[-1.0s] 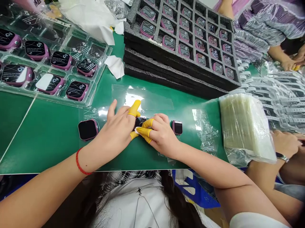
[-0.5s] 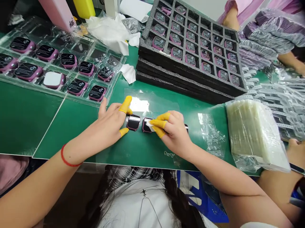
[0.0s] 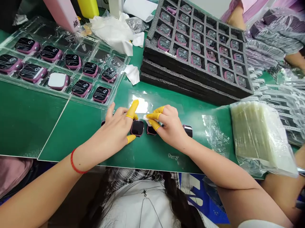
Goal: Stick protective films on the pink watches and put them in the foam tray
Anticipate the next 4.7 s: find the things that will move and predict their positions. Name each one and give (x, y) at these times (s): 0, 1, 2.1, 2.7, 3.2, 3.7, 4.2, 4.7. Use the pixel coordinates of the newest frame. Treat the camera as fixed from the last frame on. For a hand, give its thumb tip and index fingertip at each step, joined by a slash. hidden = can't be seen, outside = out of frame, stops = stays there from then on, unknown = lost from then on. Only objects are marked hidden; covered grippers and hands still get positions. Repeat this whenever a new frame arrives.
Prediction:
small white wipe: (147, 118) (136, 136) (134, 134) (134, 136) (148, 138) (149, 133) (151, 126) (137, 124)
left hand: (130, 130)/(134, 123) (130, 130)/(138, 115) (129, 130)/(136, 121) (129, 130)/(137, 118) (131, 133)/(134, 119) (133, 132)/(137, 116) (136, 130)/(140, 109) (132, 134)/(137, 117)
right hand: (148, 119)/(146, 120) (141, 139)/(141, 140) (137, 134)/(140, 137) (138, 137)/(140, 139) (153, 140)/(150, 140) (154, 137)/(153, 138) (155, 129)/(153, 129) (142, 126)/(144, 131)

